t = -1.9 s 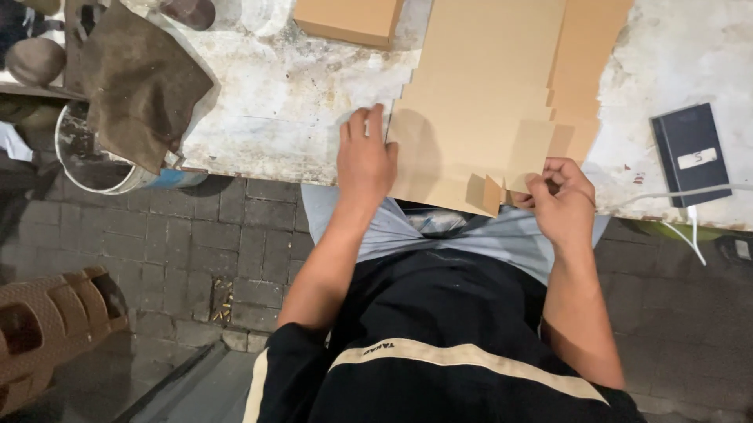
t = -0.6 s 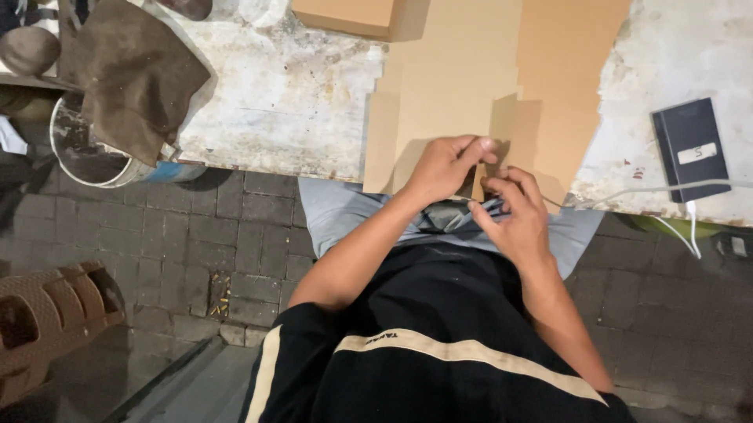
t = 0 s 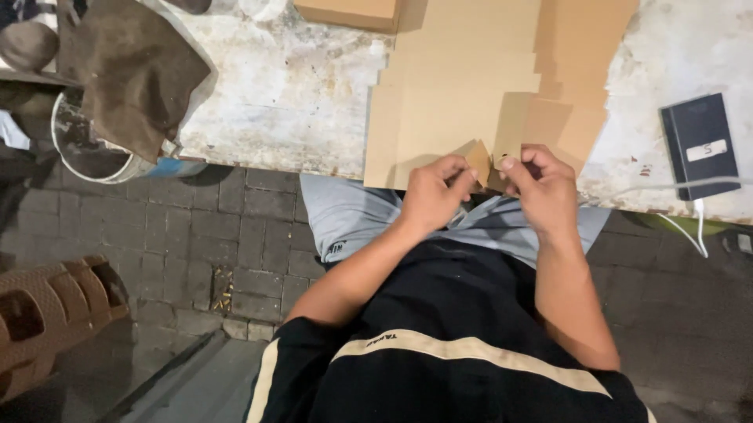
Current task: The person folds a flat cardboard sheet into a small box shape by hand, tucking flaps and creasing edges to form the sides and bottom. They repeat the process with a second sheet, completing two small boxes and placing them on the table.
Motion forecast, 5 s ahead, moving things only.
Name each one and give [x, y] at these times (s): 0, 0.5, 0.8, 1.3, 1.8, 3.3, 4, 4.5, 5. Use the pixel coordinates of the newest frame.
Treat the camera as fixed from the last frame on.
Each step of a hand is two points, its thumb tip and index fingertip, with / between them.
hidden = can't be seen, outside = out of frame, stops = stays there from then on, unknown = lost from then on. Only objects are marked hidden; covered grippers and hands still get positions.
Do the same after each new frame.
brown cardboard box blank with flaps: [459, 85] [468, 85] [461, 83] [448, 80] [450, 75] [462, 70] [466, 67] [470, 76] [453, 82]
left hand: [477, 171]/[474, 172] [478, 176]/[478, 172] [486, 178]/[481, 166] [486, 187]/[485, 164] [488, 184]/[495, 162] [491, 175]/[498, 152] [488, 168]/[497, 152] [479, 166]/[484, 165] [487, 166]/[491, 174]
right hand: [506, 159]/[508, 163] [488, 176]/[499, 182] [494, 183]/[497, 186] [503, 182]/[499, 186] [505, 184]/[499, 190] [520, 165]/[508, 176] [517, 159]/[505, 180] [478, 179]/[503, 163] [496, 168]/[505, 169]

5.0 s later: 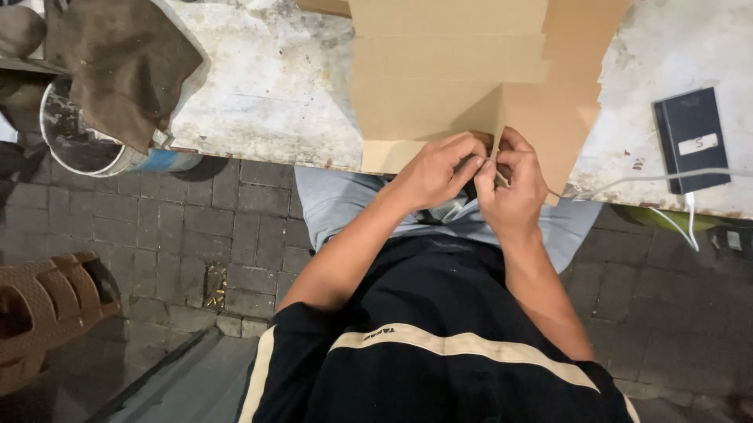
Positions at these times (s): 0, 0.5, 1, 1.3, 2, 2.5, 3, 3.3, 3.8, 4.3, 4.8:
brown cardboard box blank with flaps: [447, 71] [443, 68] [495, 76] [493, 68] [513, 67] [498, 65] [506, 60] [478, 60] [504, 70] [492, 65] [508, 69]
left hand: [481, 155]/[484, 163] [484, 146]/[484, 146] [417, 147]/[369, 109] [422, 143]/[423, 154] [441, 159]/[435, 154] [446, 161]/[445, 159] [443, 166]/[451, 160] [448, 166]/[448, 164] [448, 168]/[442, 155] [451, 177]/[441, 159] [461, 173]/[448, 141]
right hand: [490, 158]/[499, 159] [489, 151]/[501, 159] [552, 130]/[561, 141] [486, 184]/[511, 137] [470, 166]/[468, 167] [460, 170]/[461, 159] [458, 168]/[464, 146] [453, 171]/[462, 158] [456, 171]/[453, 161] [460, 164]/[462, 165] [463, 165]/[456, 157]

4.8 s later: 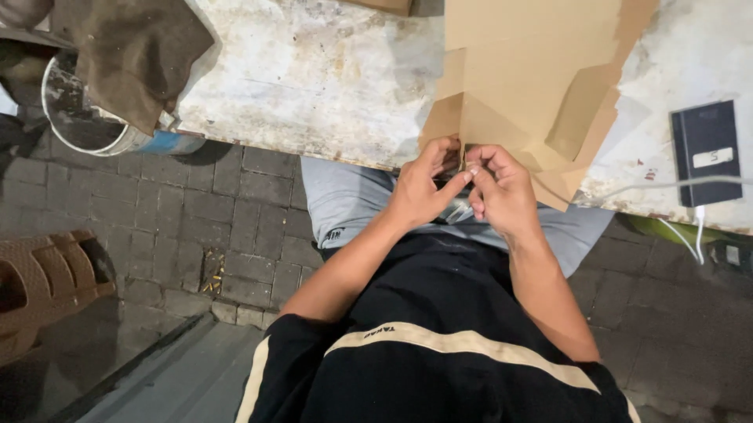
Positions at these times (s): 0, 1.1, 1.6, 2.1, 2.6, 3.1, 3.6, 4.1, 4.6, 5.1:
brown cardboard box blank with flaps: [529, 71] [453, 81] [465, 95] [445, 105] [423, 128] [420, 154] [424, 161] [421, 153] [412, 142] [437, 133]
left hand: [473, 174]/[462, 140] [398, 152]/[399, 149] [403, 146]/[394, 135] [492, 90]/[494, 99] [470, 135]/[466, 124] [465, 155]/[444, 176] [460, 169]/[450, 150] [459, 154]/[447, 147] [457, 150]/[451, 142] [478, 169]/[486, 165]
right hand: [475, 166]/[469, 157] [552, 176]/[555, 177] [488, 158]/[528, 107] [498, 173]/[507, 126] [501, 147]/[499, 150] [488, 147]/[480, 162] [485, 150]/[480, 159] [492, 161]/[478, 156] [465, 158]/[477, 132] [477, 153]/[476, 153]

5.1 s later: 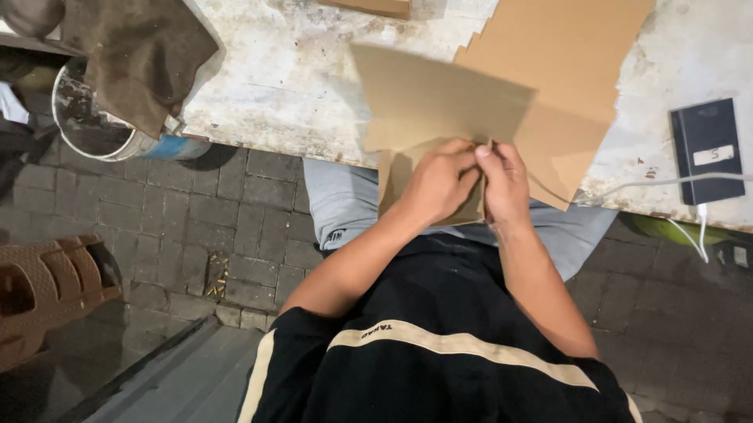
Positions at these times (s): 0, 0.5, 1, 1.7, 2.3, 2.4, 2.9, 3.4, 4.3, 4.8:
brown cardboard box blank with flaps: [438, 132] [492, 128] [487, 165] [475, 176] [478, 179] [476, 175] [499, 127] [465, 120] [330, 82] [359, 84]
left hand: [480, 167]/[488, 162] [445, 148]/[427, 97] [437, 141]/[433, 127] [402, 136]/[424, 128] [424, 128]/[427, 127] [411, 117]/[425, 120] [447, 125]/[399, 61] [427, 125]/[336, 105] [294, 126]/[262, 121] [314, 116]/[290, 100]
right hand: [478, 151]/[477, 151] [531, 142]/[538, 134] [518, 140]/[517, 141] [515, 142]/[511, 140] [527, 144]/[513, 148] [527, 147]/[515, 142] [584, 134]/[557, 112] [471, 206]/[479, 180] [481, 178]/[492, 151] [500, 167]/[500, 149]

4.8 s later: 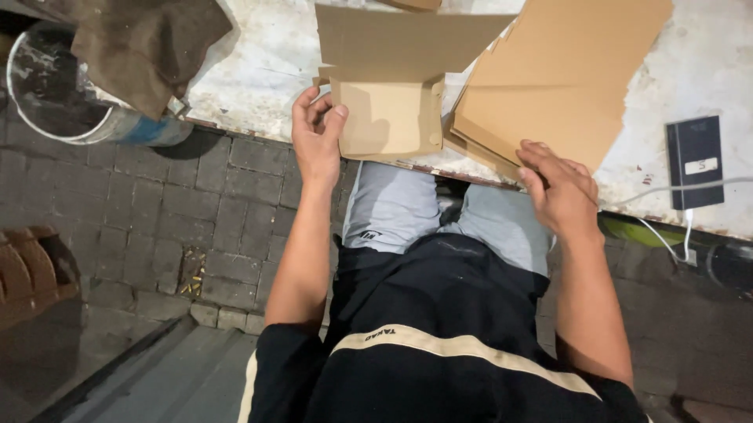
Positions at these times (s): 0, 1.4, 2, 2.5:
brown cardboard box blank with flaps: [388, 80] [394, 88] [391, 89] [375, 88]
right hand: [521, 170]/[521, 153] [513, 173]/[519, 162] [530, 169]/[531, 165] [540, 155]/[538, 158]

